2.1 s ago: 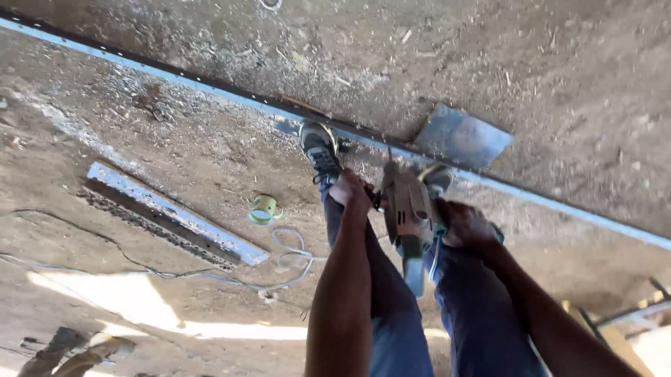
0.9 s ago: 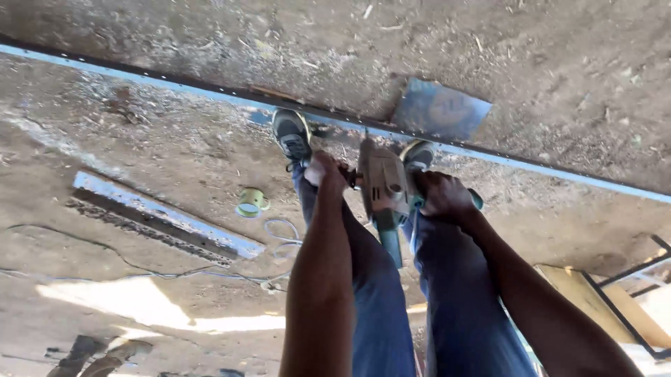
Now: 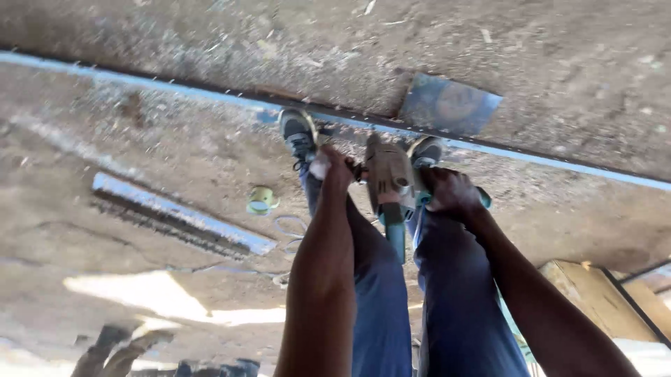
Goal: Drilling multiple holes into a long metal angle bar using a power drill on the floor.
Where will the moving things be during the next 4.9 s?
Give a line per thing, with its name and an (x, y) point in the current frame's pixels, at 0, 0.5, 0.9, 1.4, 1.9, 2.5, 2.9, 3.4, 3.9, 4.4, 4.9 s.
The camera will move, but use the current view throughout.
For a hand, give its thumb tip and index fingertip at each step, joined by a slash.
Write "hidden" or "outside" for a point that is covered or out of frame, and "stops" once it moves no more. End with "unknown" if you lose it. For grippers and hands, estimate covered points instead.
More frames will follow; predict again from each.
grey and green power drill: (389, 182) (395, 191) (387, 182) (414, 201) (394, 196) (386, 187) (391, 182) (385, 180) (390, 184) (397, 177) (382, 176)
left hand: (322, 150)/(343, 163) (357, 167)/(357, 168) (339, 155)/(348, 160) (345, 166)/(344, 171) (333, 165)/(333, 167) (326, 150)/(326, 155) (326, 153)/(326, 156) (323, 159)/(324, 162) (324, 161)/(325, 163) (335, 166)/(342, 165) (343, 163)/(336, 165)
right hand: (433, 210)/(425, 177) (432, 213)/(429, 180) (431, 212)/(428, 180) (449, 221)/(443, 186) (435, 206)/(417, 186) (422, 197)/(410, 170) (422, 193)/(413, 176) (423, 203)/(416, 177) (426, 209)/(422, 176) (424, 202)/(415, 159) (415, 206)/(411, 167)

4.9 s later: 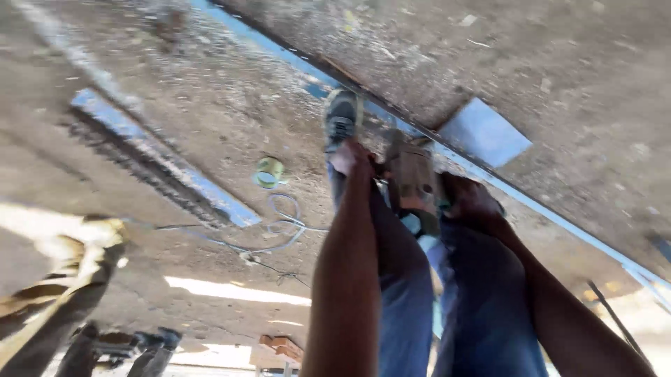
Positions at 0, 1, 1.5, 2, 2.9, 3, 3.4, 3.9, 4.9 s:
grey and green power drill: (412, 186) (421, 183) (424, 180) (420, 174) (408, 191) (399, 179) (399, 182) (405, 181) (400, 171)
left hand: (374, 160)/(366, 160) (376, 150)/(367, 153) (376, 157)/(363, 156) (369, 136)/(381, 145) (346, 136)/(351, 140) (345, 129)/(349, 134) (345, 125)/(348, 129) (350, 123)/(353, 127) (338, 122)/(336, 128)
right hand: (442, 226)/(442, 186) (452, 221)/(455, 179) (457, 215)/(457, 173) (461, 198)/(449, 167) (448, 201)/(440, 177) (436, 189)/(431, 170) (433, 198)/(420, 166) (437, 192)/(428, 165) (432, 200)/(423, 169)

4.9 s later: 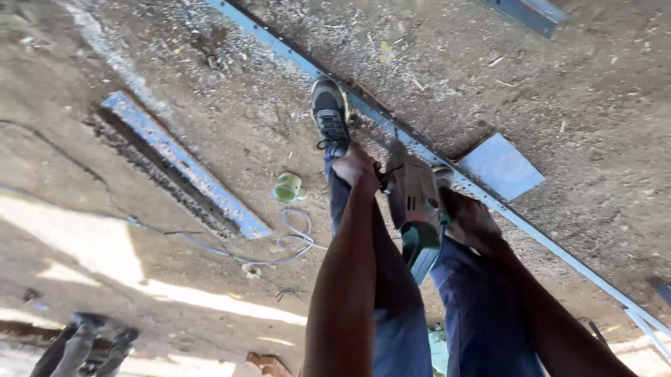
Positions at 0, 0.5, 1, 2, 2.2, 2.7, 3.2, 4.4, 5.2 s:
grey and green power drill: (413, 198) (421, 207) (408, 190) (406, 195) (412, 196) (413, 191) (406, 198) (393, 196) (399, 197)
left hand: (355, 149)/(353, 155) (358, 148)/(364, 159) (357, 150)/(360, 156) (355, 143)/(359, 148) (359, 133)/(357, 140) (355, 138)/(355, 145) (355, 133)/(359, 139) (342, 144)/(345, 150) (347, 143)/(352, 148)
right hand: (443, 226)/(434, 196) (440, 236)/(441, 196) (430, 228)/(432, 191) (426, 240)/(429, 193) (432, 239)/(435, 190) (424, 235)/(434, 186) (429, 235)/(434, 189) (420, 235)/(427, 192) (424, 239)/(429, 195)

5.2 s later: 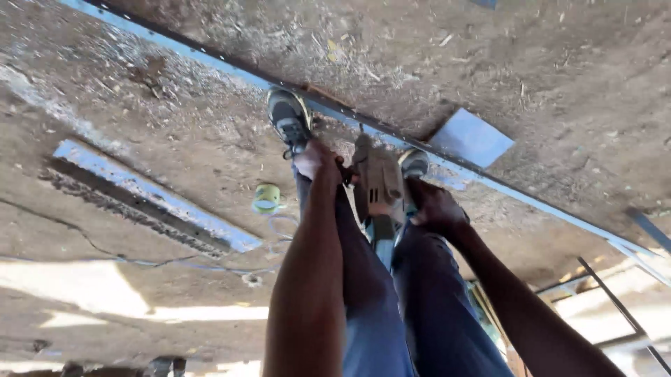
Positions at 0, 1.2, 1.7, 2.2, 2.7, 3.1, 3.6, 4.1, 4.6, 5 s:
grey and green power drill: (379, 188) (388, 181) (387, 183) (393, 183) (387, 179) (394, 186) (385, 213) (381, 194) (373, 189) (369, 185)
left hand: (318, 142)/(325, 146) (317, 145)/(320, 148) (319, 136)/(323, 143) (326, 141)/(333, 142) (322, 142)/(327, 143) (333, 132)/(335, 136) (320, 171)/(322, 175) (304, 145)/(310, 150) (302, 144)/(303, 147) (297, 144)/(300, 144)
right hand: (408, 227)/(408, 181) (409, 223)/(409, 177) (407, 222)/(406, 173) (422, 196)/(417, 168) (402, 217)/(407, 169) (432, 202)/(427, 170) (429, 229)/(405, 193) (424, 190)/(413, 173) (414, 197)/(398, 166) (406, 191)/(392, 164)

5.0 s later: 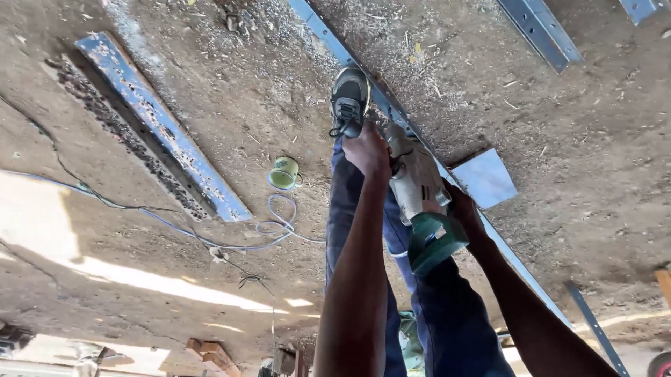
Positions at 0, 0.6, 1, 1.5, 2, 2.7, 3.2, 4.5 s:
grey and green power drill: (418, 187) (410, 192) (412, 194) (404, 191) (411, 181) (421, 184) (412, 180) (409, 176)
left hand: (370, 128)/(368, 130) (362, 135)/(362, 138) (365, 133)/(366, 136) (349, 140)/(348, 143) (353, 130)/(353, 134) (373, 150)/(363, 150) (354, 133)/(352, 137) (361, 129)/(355, 134)
right hand: (445, 204)/(438, 176) (436, 211)/(431, 179) (432, 211)/(428, 178) (426, 210)/(428, 175) (427, 216)/(428, 176) (445, 213)/(442, 174) (436, 208)/(433, 173) (434, 210)/(436, 173)

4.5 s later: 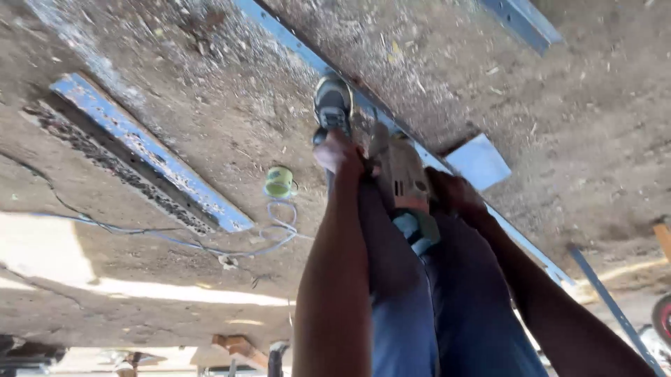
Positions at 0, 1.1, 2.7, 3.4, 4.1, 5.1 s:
grey and green power drill: (404, 181) (408, 188) (404, 169) (415, 230) (395, 183) (383, 174)
left hand: (352, 140)/(346, 144) (359, 158)/(351, 159) (345, 126)/(346, 125) (354, 179)/(351, 174) (341, 123)/(346, 129) (323, 120)/(322, 123)
right hand: (432, 211)/(430, 176) (425, 213)/(432, 180) (448, 147)/(438, 117) (443, 254)/(445, 222) (417, 196)/(413, 166) (417, 205)/(419, 174)

